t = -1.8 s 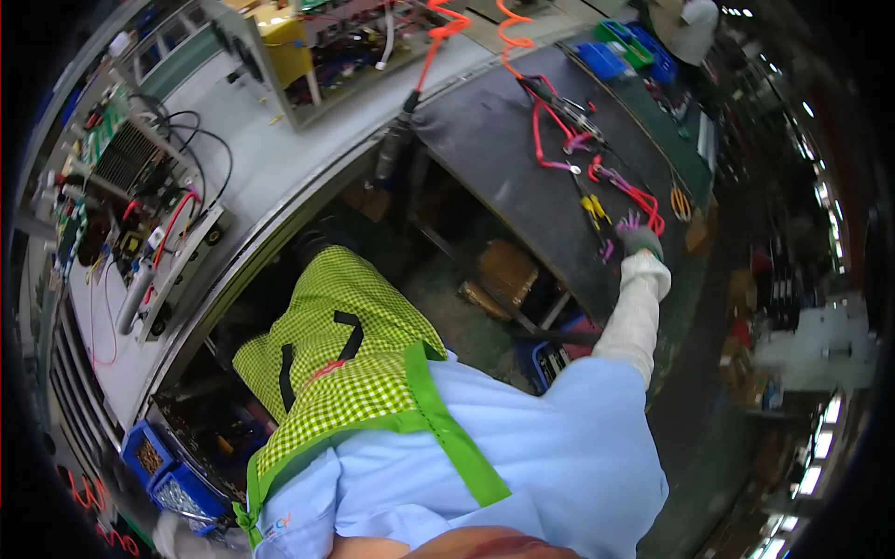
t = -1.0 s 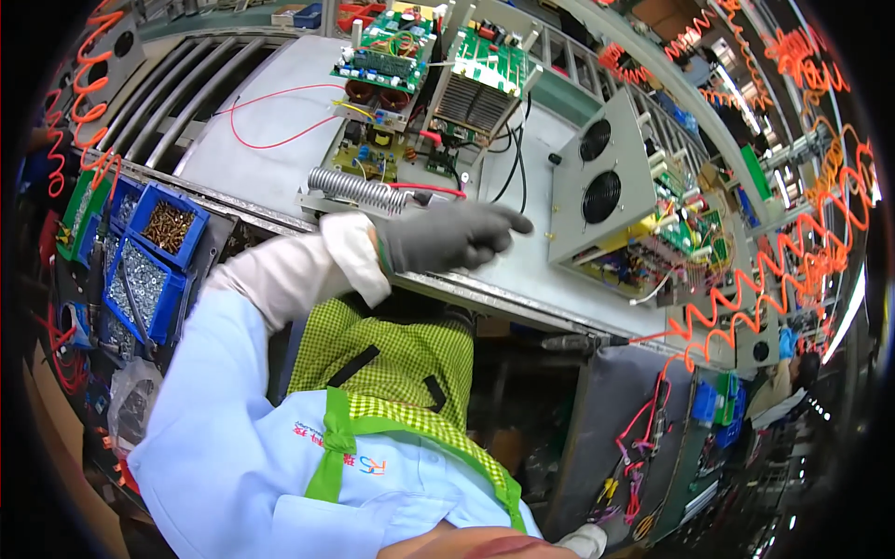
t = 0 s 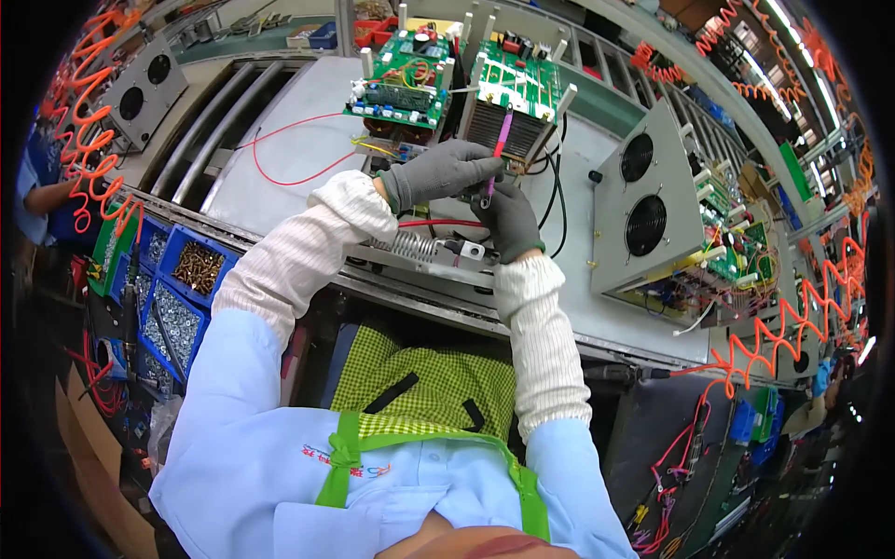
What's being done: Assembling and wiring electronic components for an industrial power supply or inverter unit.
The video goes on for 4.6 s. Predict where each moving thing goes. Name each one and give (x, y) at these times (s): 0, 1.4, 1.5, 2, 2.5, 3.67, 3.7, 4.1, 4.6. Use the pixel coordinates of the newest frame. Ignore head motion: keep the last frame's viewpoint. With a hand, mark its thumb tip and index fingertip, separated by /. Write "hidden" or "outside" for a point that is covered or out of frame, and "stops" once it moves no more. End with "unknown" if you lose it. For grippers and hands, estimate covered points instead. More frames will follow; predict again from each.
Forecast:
short red cable with purple sleeves and ring terminals: (498, 150) (483, 197) (481, 191) (493, 201) (486, 199) stops
left hand: (501, 164)/(493, 180) (474, 204)/(489, 200) (471, 201)/(489, 195) (474, 194)/(466, 201) (479, 161)/(484, 160) (485, 169)/(488, 161) (484, 171)/(488, 162) (497, 151)/(495, 147) (493, 150)/(495, 150)
right hand: (487, 187)/(484, 179) (490, 174)/(487, 166) (495, 169)/(491, 159) (498, 171)/(485, 176) (494, 167)/(484, 172) (494, 167)/(478, 164) stops

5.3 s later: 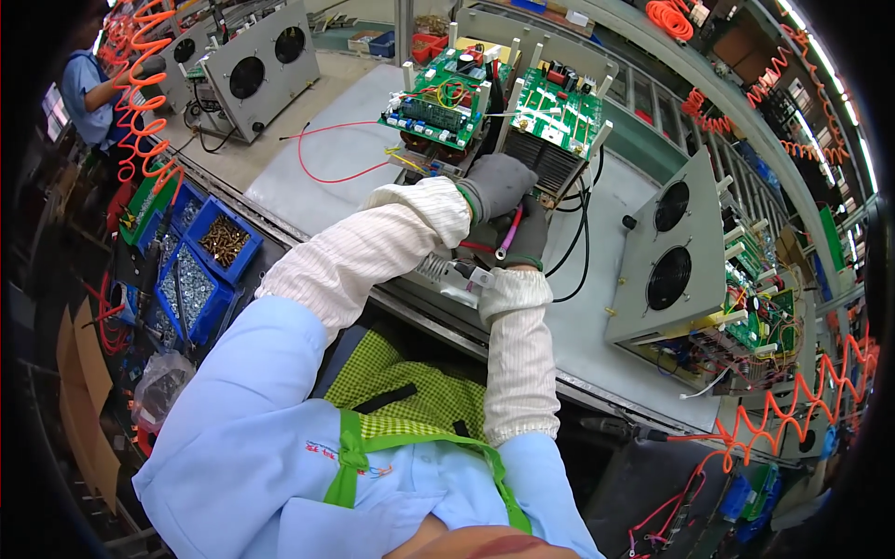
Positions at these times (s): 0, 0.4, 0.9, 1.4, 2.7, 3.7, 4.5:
short red cable with purple sleeves and ring terminals: (512, 231) (512, 230) (510, 234) (519, 233) (518, 234) (526, 236) (529, 237)
right hand: (528, 196)/(517, 196) (531, 198)/(519, 200) (498, 213)/(508, 201) (487, 256)/(496, 239) (495, 319)/(499, 309) (499, 299)/(501, 283) (502, 305)/(505, 288)

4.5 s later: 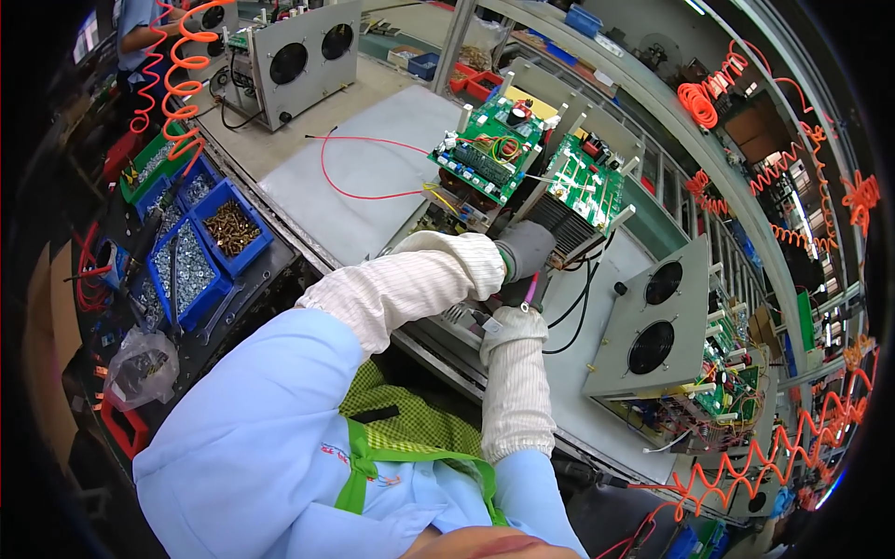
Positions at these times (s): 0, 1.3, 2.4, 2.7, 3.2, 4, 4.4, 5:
short red cable with purple sleeves and ring terminals: (531, 288) (527, 287) (530, 290) (531, 290) (517, 280) stops
right hand: (496, 346)/(500, 331) (495, 340)/(499, 328) (497, 343)/(503, 330) (484, 346)/(491, 330) (503, 261)/(514, 253) (495, 257)/(506, 246) (507, 260)/(517, 248) (502, 260)/(511, 249)

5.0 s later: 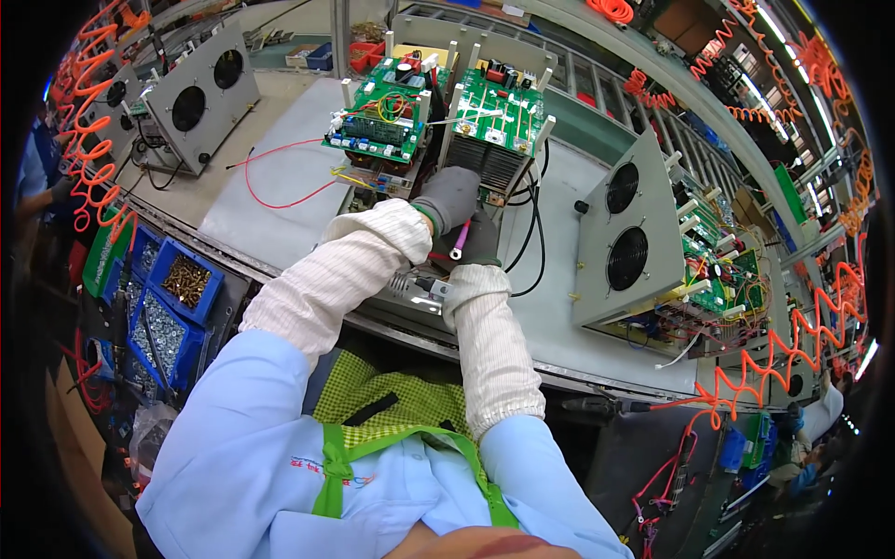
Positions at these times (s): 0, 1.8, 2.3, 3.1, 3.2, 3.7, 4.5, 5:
short red cable with purple sleeves and ring terminals: (463, 235) (469, 227) (465, 225) (475, 239) (476, 239) (481, 245) stops
left hand: (468, 195)/(467, 192) (421, 327)/(438, 309) (436, 279)/(434, 260) (485, 228)/(489, 216) (482, 218)/(489, 217) (480, 231)/(485, 225) stops
right hand: (447, 216)/(454, 203) (474, 203)/(465, 197) (504, 226)/(494, 228) (484, 188)/(487, 181) (486, 188)/(489, 182) (485, 190)/(492, 188) (490, 192)/(494, 186) (493, 193)/(493, 186)

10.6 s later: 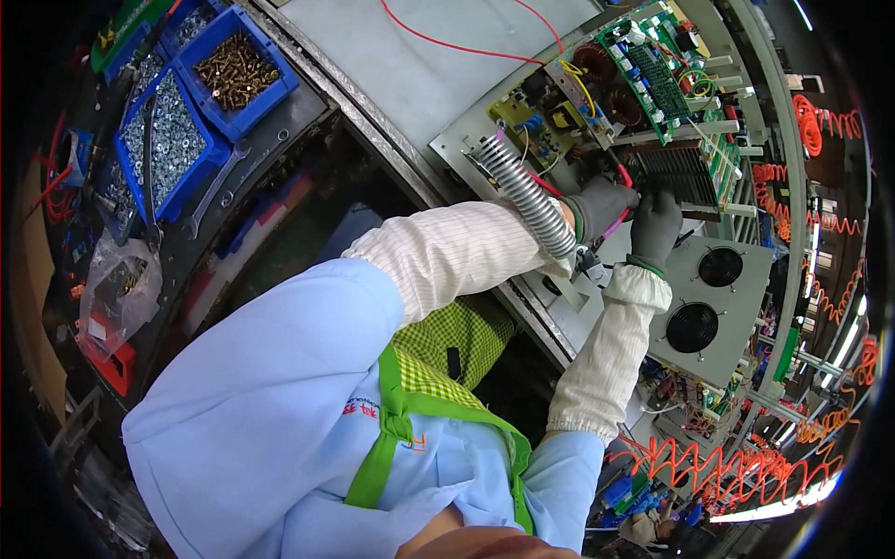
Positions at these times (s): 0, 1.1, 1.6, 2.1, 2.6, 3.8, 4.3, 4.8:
short red cable with purple sleeves and ring terminals: (614, 225) (614, 225) (617, 224) (613, 226) (616, 227) (617, 227) (614, 227) (623, 248)
left hand: (627, 206)/(634, 205) (625, 207)/(634, 203) (622, 211)/(633, 208) (627, 208)/(636, 206) (619, 213)/(631, 209) (621, 218)/(624, 214) (620, 212)/(628, 206) (591, 323)/(590, 310)
right hand: (647, 188)/(651, 182) (644, 179)/(653, 186) (646, 188)/(650, 191) (650, 186)/(657, 200) (648, 193)/(651, 185) (653, 200)/(661, 201) (644, 193)/(647, 195) (711, 230)/(703, 221)

